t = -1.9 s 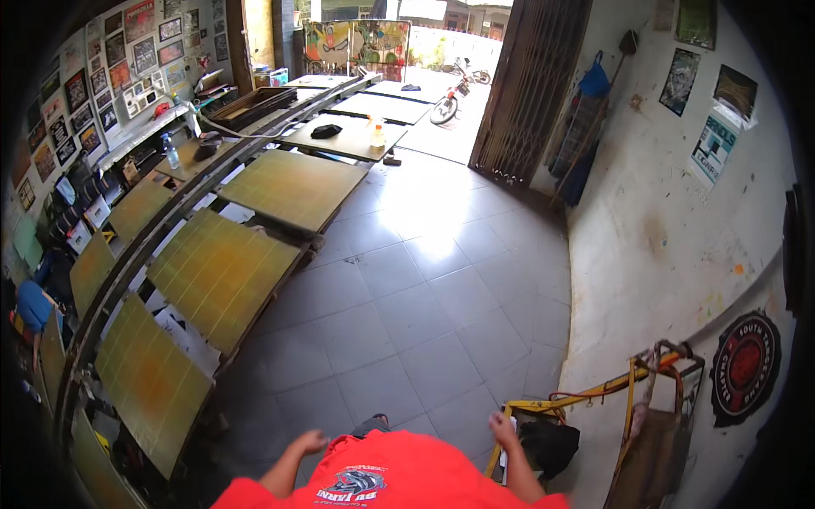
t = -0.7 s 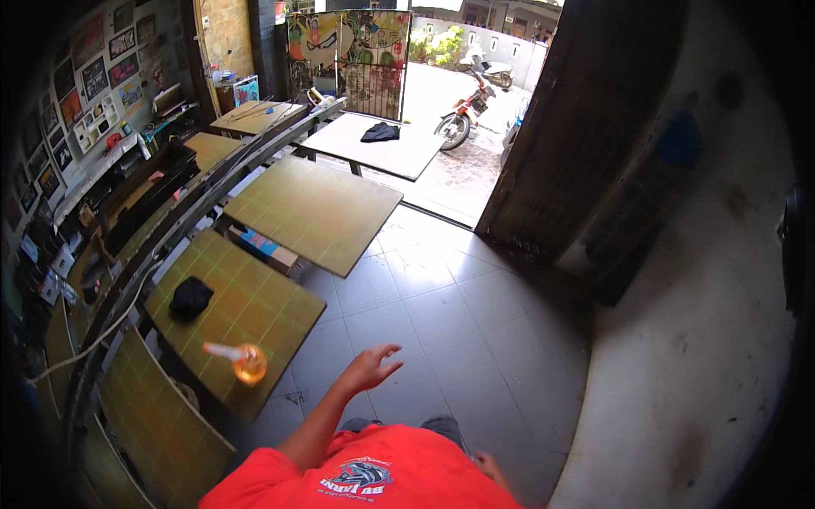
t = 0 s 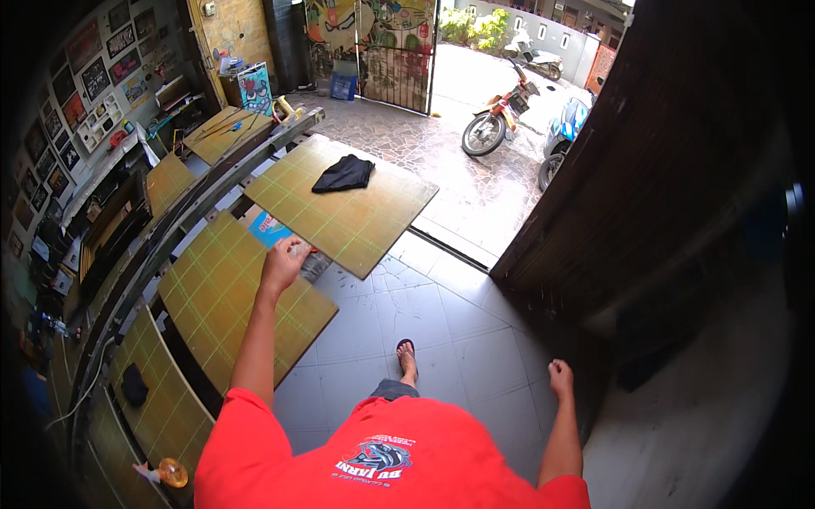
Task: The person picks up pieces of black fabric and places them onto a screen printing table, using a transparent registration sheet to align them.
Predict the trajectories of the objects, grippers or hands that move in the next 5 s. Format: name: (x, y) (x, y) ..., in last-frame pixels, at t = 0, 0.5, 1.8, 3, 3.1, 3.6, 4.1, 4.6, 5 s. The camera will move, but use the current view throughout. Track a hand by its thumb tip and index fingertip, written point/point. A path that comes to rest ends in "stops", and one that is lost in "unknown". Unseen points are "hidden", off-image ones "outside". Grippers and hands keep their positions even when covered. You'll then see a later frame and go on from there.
small black fabric piece: (345, 174) (367, 180) (342, 188) (224, 104) (235, 115) (301, 46) (287, 57) (285, 57) (278, 56)
larger black fabric piece: (345, 174) (369, 180) (344, 189) (223, 106) (234, 116) (301, 46) (289, 56) (295, 60) (304, 57)
left hand: (307, 251)/(298, 243) (350, 195)/(340, 189) (313, 217)/(307, 215) (235, 76)/(227, 83) (235, 111)/(228, 116) (289, 66)/(289, 65) (291, 67)/(287, 65) (281, 68)/(277, 70) (274, 69)/(271, 69)
right hand: (550, 363)/(552, 361) (515, 362)/(518, 364) (483, 182)/(486, 187) (398, 130)/(400, 133) (392, 120)/(393, 123) (302, 60)/(299, 62) (289, 67)/(288, 69) (301, 62)/(296, 66) (310, 56)/(303, 61)

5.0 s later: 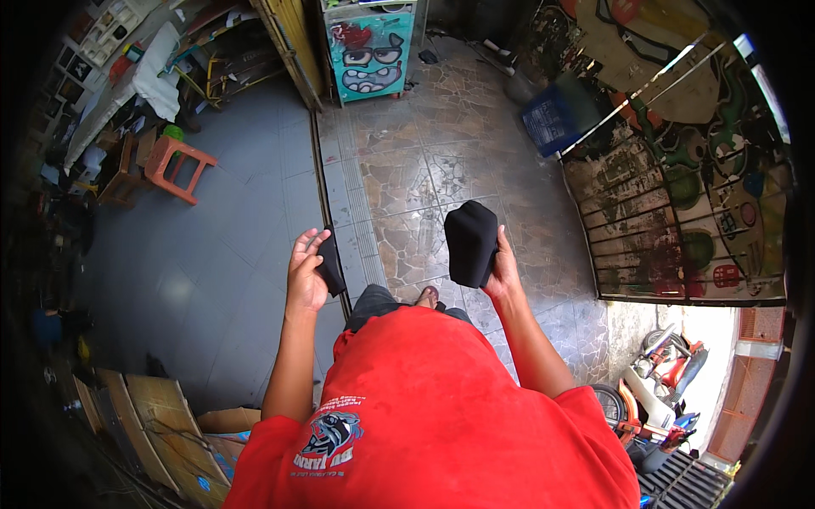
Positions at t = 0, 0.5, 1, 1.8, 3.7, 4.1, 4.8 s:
small black fabric piece: (330, 262) (445, 142) (510, 85) (475, 47) (525, 87) (518, 88) (510, 86)
larger black fabric piece: (471, 243) (468, 161) (506, 106) (556, 139) (556, 149) (547, 152) (538, 143)
frosted transparent sheet: (550, 121) (550, 121) (550, 121) (550, 121) (543, 121) (526, 121) (518, 117)
left hand: (320, 259)/(316, 230) (434, 131)/(443, 116) (511, 89)/(509, 86) (476, 39)/(476, 40) (534, 86)/(532, 89) (521, 87)/(518, 88) (515, 87)/(510, 88)
right hand: (500, 224)/(469, 221) (476, 131)/(454, 139) (519, 92)/(509, 96) (569, 147)/(563, 140) (567, 152)/(562, 150) (552, 153)/(547, 153) (544, 145)/(539, 145)

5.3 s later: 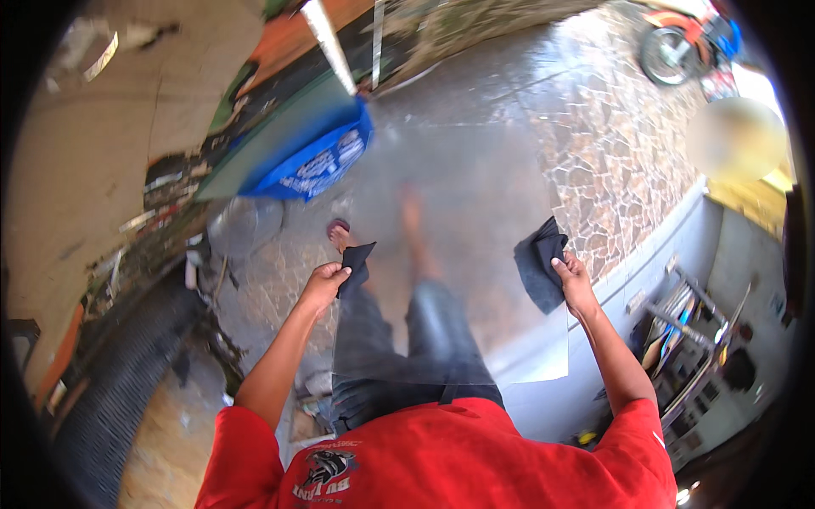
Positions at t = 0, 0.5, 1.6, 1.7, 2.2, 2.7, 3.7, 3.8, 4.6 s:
small black fabric piece: (355, 267) (640, 271) (728, 411) (735, 405) (743, 388) (727, 341) (748, 285) (754, 265) (774, 198)
larger black fabric piece: (541, 263) (665, 440) (632, 505) (639, 501) (645, 472) (669, 424) (729, 361) (739, 341) (770, 287)
frosted transparent sheet: (446, 252) (728, 402) (698, 499) hidden (721, 458) (719, 403) (751, 345) (757, 325) (782, 251)
left hand: (349, 267)/(354, 271) (633, 268)/(637, 273) (730, 408)/(731, 408) (737, 401)/(737, 402) (744, 386)/(743, 387) (730, 338)/(729, 339) (750, 282)/(749, 284) (756, 264)/(755, 265) (777, 198)/(777, 194)
right hand: (553, 260)/(548, 256) (656, 453)/(662, 440) outside/(630, 508) (636, 506)/(637, 504) (642, 474)/(642, 474) (668, 426)/(668, 425) (729, 358)/(729, 359) (739, 338)/(738, 340) (770, 287)/(769, 286)

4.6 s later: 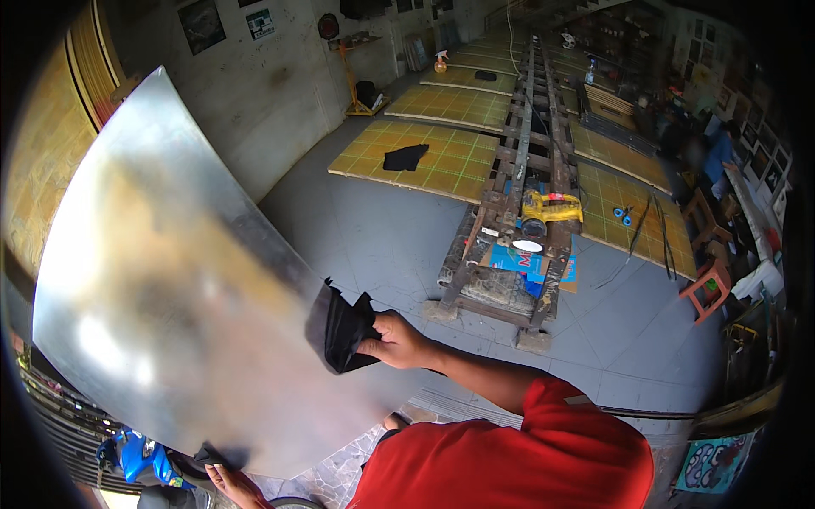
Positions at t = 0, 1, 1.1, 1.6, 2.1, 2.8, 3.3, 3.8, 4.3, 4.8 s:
small black fabric piece: (220, 456) (259, 144) (265, 136) (318, 109) (357, 112) (374, 111) (391, 111) (398, 112) (401, 118) (400, 119)
larger black fabric piece: (341, 328) (392, 107) (388, 102) (402, 123) (416, 138) (451, 114) (478, 118) (481, 125) (484, 129) (510, 126)
frosted transparent sheet: (197, 299) (326, 92) (329, 90) (363, 96) (389, 109) (410, 105) (431, 105) (439, 108) stops
left hand: (213, 465)/(206, 456) (257, 147)/(257, 150) (263, 140)/(262, 142) (318, 105)/(314, 109) (358, 107)/(359, 111) (375, 107)/(375, 111) (393, 109)/(390, 112) (401, 109)/(396, 112) (401, 113)/(398, 118) (401, 115)/(398, 117)
right hand: (353, 352)/(346, 339) (389, 111)/(389, 113) (385, 105)/(386, 108) (403, 121)/(405, 123) (426, 125)/(427, 129) (451, 105)/(458, 114) (479, 110)/(481, 118) (483, 117)/(486, 127) (485, 122)/(494, 132) (517, 119)/(518, 128)

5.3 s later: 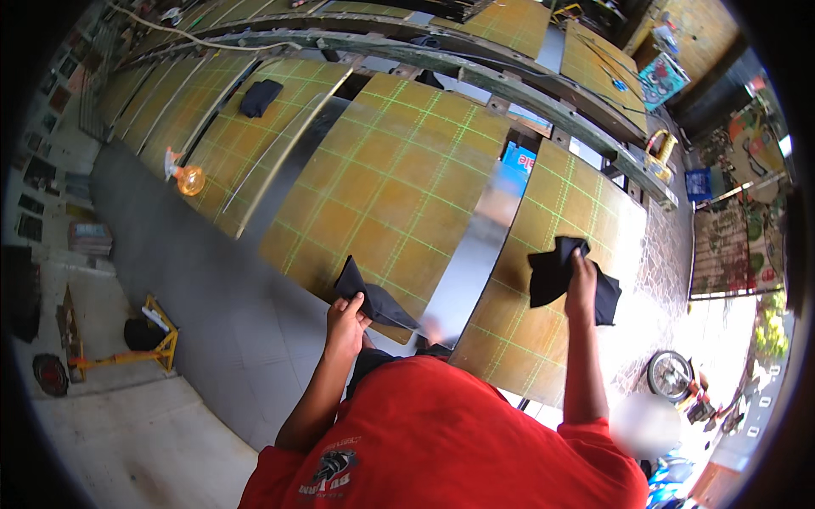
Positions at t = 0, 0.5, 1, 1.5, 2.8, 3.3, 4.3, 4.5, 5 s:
small black fabric piece: (369, 295) (372, 284) (366, 279) (366, 282) (357, 284) (405, 318) (494, 333) (491, 336) (488, 338)
larger black fabric piece: (555, 270) (474, 294) (457, 286) (470, 291) (474, 280) (524, 311) (585, 313) (586, 328) (579, 352)
frosted transparent sheet: (376, 204) (369, 200) (355, 198) (372, 204) (367, 208) (412, 231) (488, 244) (486, 249) (493, 250)
left hand: (360, 294)/(360, 291) (371, 289)/(371, 286) (368, 283)/(370, 278) (363, 280)/(366, 279) (357, 288)/(357, 284) (411, 325)/(411, 318) (494, 336)/(495, 332) (490, 338)/(490, 335) (484, 335)/(483, 336)
right hand: (576, 247)/(566, 251) (509, 278)/(490, 279) (507, 273)/(486, 257) (503, 291)/(486, 275) (495, 278)/(490, 273) (545, 310)/(542, 301) (596, 311)/(585, 303) (604, 326)/(594, 315) (595, 354)/(589, 346)

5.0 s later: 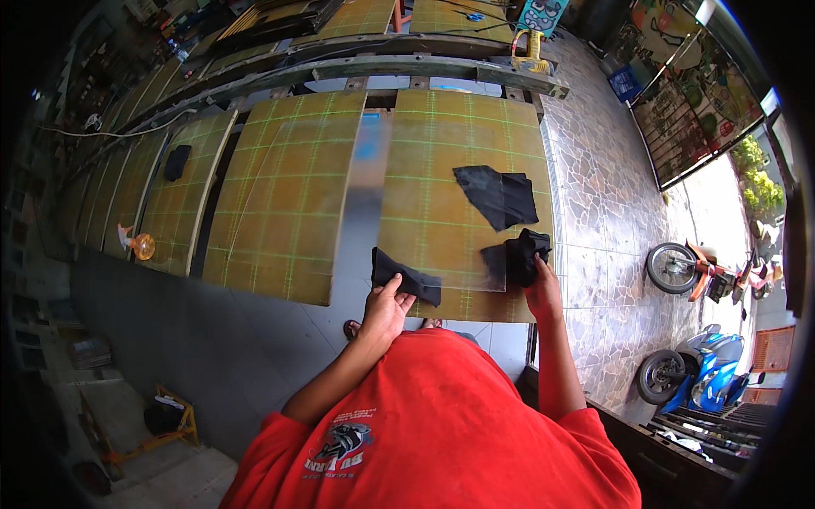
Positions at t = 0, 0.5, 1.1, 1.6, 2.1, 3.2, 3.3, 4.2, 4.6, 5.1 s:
small black fabric piece: (404, 276) (398, 275) (395, 283) (393, 279) (393, 280) (395, 285) (395, 287) (401, 292) (402, 291) (385, 295)
larger black fabric piece: (516, 260) (521, 251) (536, 249) (536, 249) (536, 249) (536, 249) (536, 249) (523, 255) stops
left hand: (398, 275)/(398, 276) (391, 274)/(390, 275) (386, 282)/(389, 281) (383, 278)/(383, 277) (381, 279)/(383, 278) (384, 285)/(386, 283) (383, 287)/(385, 286) (387, 287)/(396, 292) (379, 283)/(385, 301) (359, 286)/(369, 292)
right hand: (539, 257)/(530, 253) (533, 224)/(551, 211) (471, 174)/(503, 143) (547, 198)/(514, 195) (528, 198)/(485, 181) (530, 207)/(486, 193) (543, 211)/(501, 199) (530, 254)/(554, 233) stops

